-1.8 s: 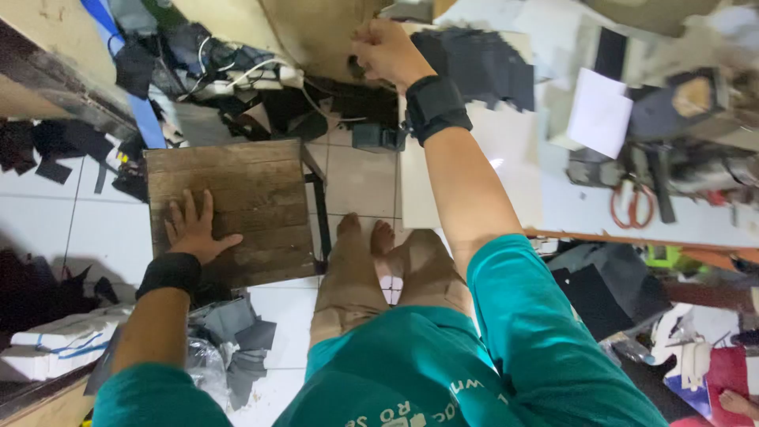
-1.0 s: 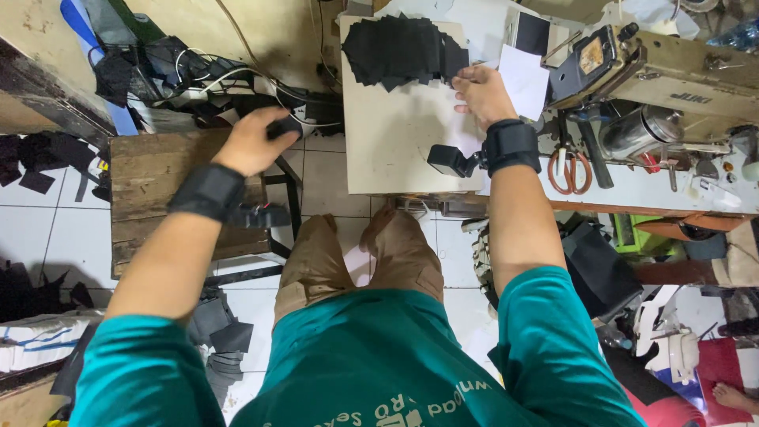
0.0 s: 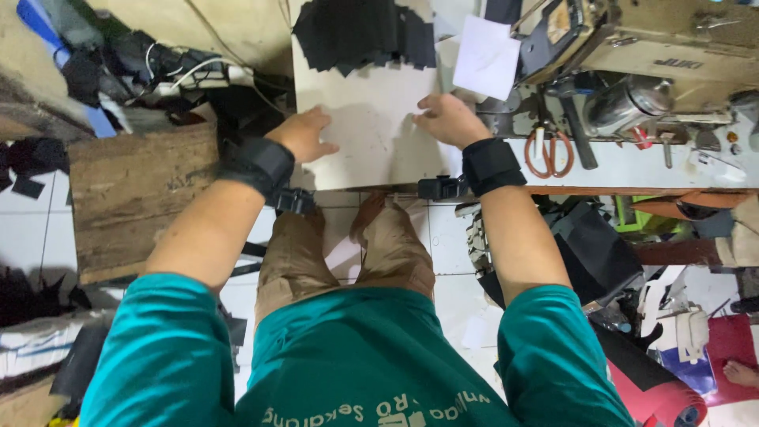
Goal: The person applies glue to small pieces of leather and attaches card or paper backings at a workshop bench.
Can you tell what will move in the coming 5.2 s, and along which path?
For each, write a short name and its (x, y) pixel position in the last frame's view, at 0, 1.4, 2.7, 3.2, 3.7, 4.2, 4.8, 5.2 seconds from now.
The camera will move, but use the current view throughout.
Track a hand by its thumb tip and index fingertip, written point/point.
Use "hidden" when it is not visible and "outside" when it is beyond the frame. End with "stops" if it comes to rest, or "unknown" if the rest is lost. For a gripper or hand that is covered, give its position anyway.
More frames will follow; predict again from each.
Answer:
left hand: (335, 148)/(326, 115) (178, 261)/(111, 240) (192, 241)/(140, 216) (192, 227)/(170, 212) (299, 112)/(283, 77) (304, 131)/(288, 73) (306, 128)/(289, 71) (307, 124)/(292, 70)
right hand: (414, 119)/(421, 106) (415, 156)/(418, 133) (410, 155)/(409, 128) (407, 164)/(401, 153) (397, 163)/(390, 150) (398, 166)/(397, 161) (396, 162)/(393, 155) (396, 162)/(398, 161)

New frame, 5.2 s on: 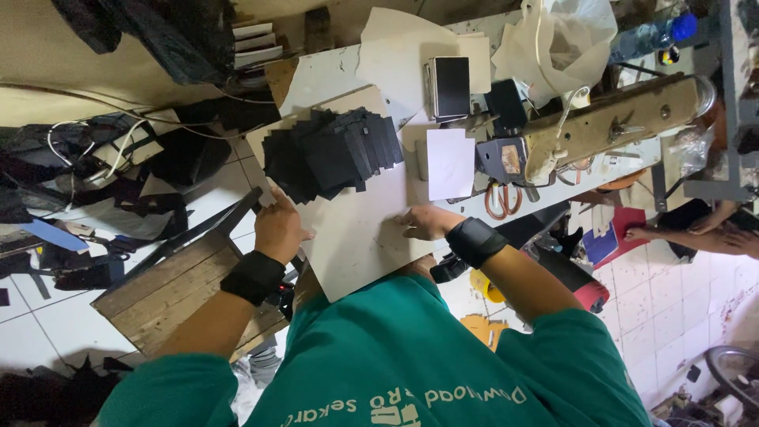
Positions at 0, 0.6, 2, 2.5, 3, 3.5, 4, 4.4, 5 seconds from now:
stack of black-and-white cards: (449, 88) (449, 88) (449, 88) (447, 71) (434, 70) (441, 74) (432, 131) (416, 268) (388, 281)
left hand: (312, 235)/(272, 187) (313, 236)/(271, 185) (411, 74)/(400, 28) (430, 85)/(402, 44) (411, 89)/(377, 52) (419, 90)/(391, 63) (390, 115)/(370, 79) (383, 245)/(366, 221) (370, 271)/(352, 241)
right hand: (406, 236)/(401, 225) (407, 234)/(413, 232) (447, 222)/(438, 198) (444, 224)/(438, 199) (443, 225)/(434, 198) (442, 229)/(434, 201) (431, 226)/(427, 206) (416, 253)/(417, 202) (388, 266)/(384, 233)

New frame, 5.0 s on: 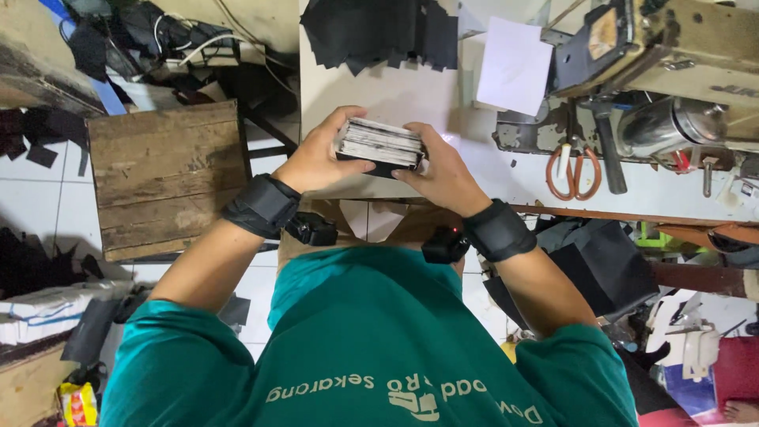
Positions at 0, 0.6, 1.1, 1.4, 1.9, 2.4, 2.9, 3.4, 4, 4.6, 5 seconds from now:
stack of black-and-white cards: (379, 147) (379, 152) (380, 155) (381, 151) (379, 150) (376, 147) (373, 146) (381, 131) (367, 127) (365, 123) (360, 121)
left hand: (370, 171)/(364, 113) (364, 179)/(333, 107) (359, 177)/(355, 123) (355, 169)/(358, 120) (351, 168)/(356, 120) (349, 165)/(352, 117) (347, 166)/(351, 113) (358, 136)/(340, 117) (352, 140)/(340, 99) (352, 120)/(360, 95) (356, 109)/(372, 97)
right hand: (396, 176)/(409, 125) (392, 182)/(429, 122) (392, 181)/(406, 135) (398, 175)/(409, 133) (397, 174)/(406, 132) (399, 176)/(404, 131) (399, 176)/(402, 131) (406, 173)/(399, 134) (378, 182)/(369, 155) (418, 165)/(433, 128) (473, 133)/(497, 92)

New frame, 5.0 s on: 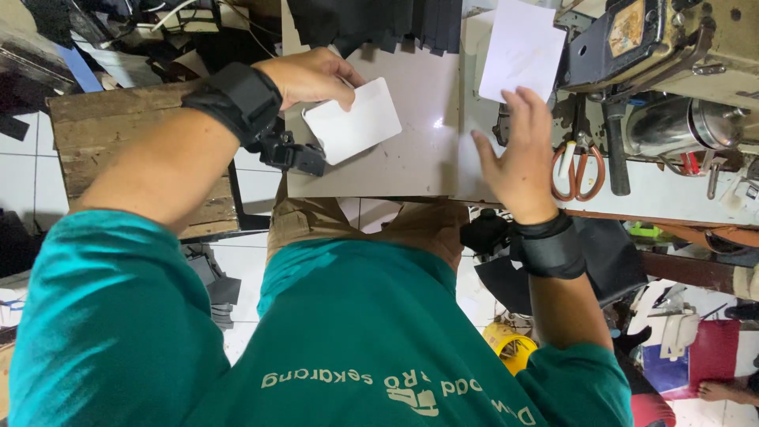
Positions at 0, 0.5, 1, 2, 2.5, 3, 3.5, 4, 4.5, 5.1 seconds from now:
stack of black-and-white cards: (352, 121) (357, 104) (351, 110) stops
square glue container: hidden hidden (486, 80) (490, 102) (498, 98) (492, 104) (499, 117) stops
white glue-stained cover sheet: (522, 52) (527, 45) (544, 46) (579, 96) (742, 140) (577, 117) stops
small white glue applicator: (567, 159) (567, 159) (567, 159) (567, 159) (567, 159) (567, 159) (567, 159) (590, 165) (588, 141) (519, 114)
left hand: (348, 106)/(365, 90) (353, 97)/(365, 76) (437, 140)/(449, 85) (486, 136)/(482, 64) (483, 141)/(480, 55) (479, 144)/(476, 61) (459, 143)/(458, 47) (355, 113)/(345, 76) (349, 146)/(344, 104) (330, 130)/(345, 103)
right hand: (476, 136)/(505, 93) (492, 104)/(516, 56) (513, 86)/(512, 65) (543, 117)/(536, 104) (672, 126)/(681, 114) (560, 127)/(571, 107) (564, 171)/(586, 154) (583, 171)/(593, 173) (576, 147)/(582, 133) (508, 116)/(510, 103)

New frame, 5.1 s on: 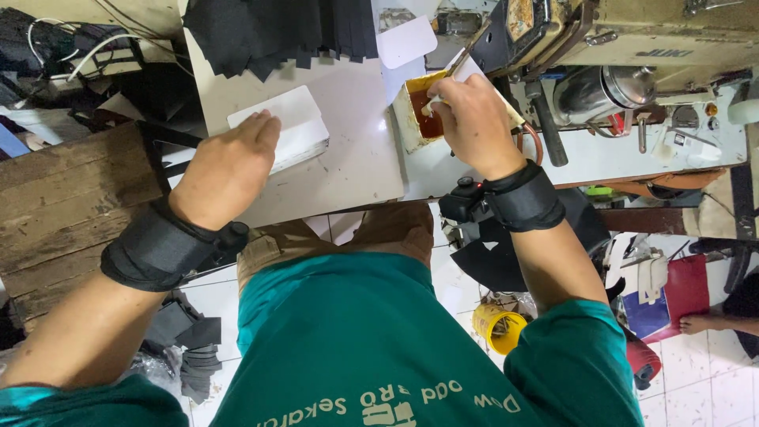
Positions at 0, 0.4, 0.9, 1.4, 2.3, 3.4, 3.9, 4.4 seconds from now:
white card with black leather face: hidden (289, 122) (300, 156) (333, 181) (340, 193) (128, 154) (145, 161) (143, 160)
small white glue applicator: (434, 103) (430, 108) (453, 111) (439, 121) (377, 144) (413, 154) (405, 157) (413, 156)
left hand: (263, 149)/(272, 120) (259, 145)/(270, 122) (293, 149)/(291, 140) (329, 170)/(342, 157) (338, 182)/(354, 165) (115, 164)/(112, 158) (135, 165)/(129, 164) (128, 150)/(99, 146)
right hand: (435, 107)/(433, 94) (436, 105)/(430, 98) (458, 101)/(452, 84) (450, 115)/(444, 94) (386, 148)/(374, 130) (424, 149)/(425, 138) (413, 156)/(412, 143) (425, 154)/(421, 142)

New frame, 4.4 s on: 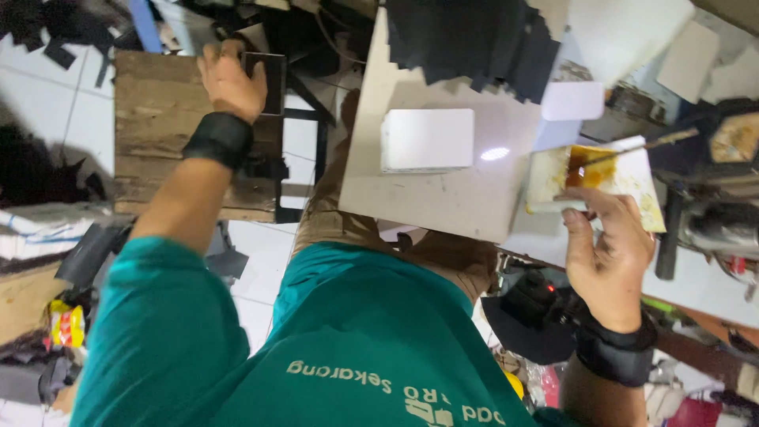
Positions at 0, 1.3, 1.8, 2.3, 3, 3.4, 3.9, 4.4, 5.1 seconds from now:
white card with black leather face: (266, 83) (259, 69) stops
white card with black leather face: hidden hidden (470, 83) (466, 190) (463, 199) (460, 183) (390, 129) (247, 105) (258, 93)
small white glue applicator: (557, 206) (565, 193) (569, 194) (560, 183) (523, 177) (513, 204) (545, 208) (521, 198) (519, 201)
left hand: (255, 67)/(233, 53) (428, 147)/(432, 111) (446, 86)/(455, 77) (479, 166)/(472, 164) (477, 173)/(470, 172) (471, 155)/(467, 158) (373, 104)/(374, 107) (226, 100)/(222, 96) (239, 87)/(233, 85)
right hand: (570, 210)/(573, 197) (572, 194)/(582, 179) (575, 197)/(584, 182) (564, 185)/(575, 171) (527, 187)/(535, 172) (515, 216)/(522, 202) (556, 220)/(559, 205) (534, 203)/(535, 196) (530, 206)/(534, 201)

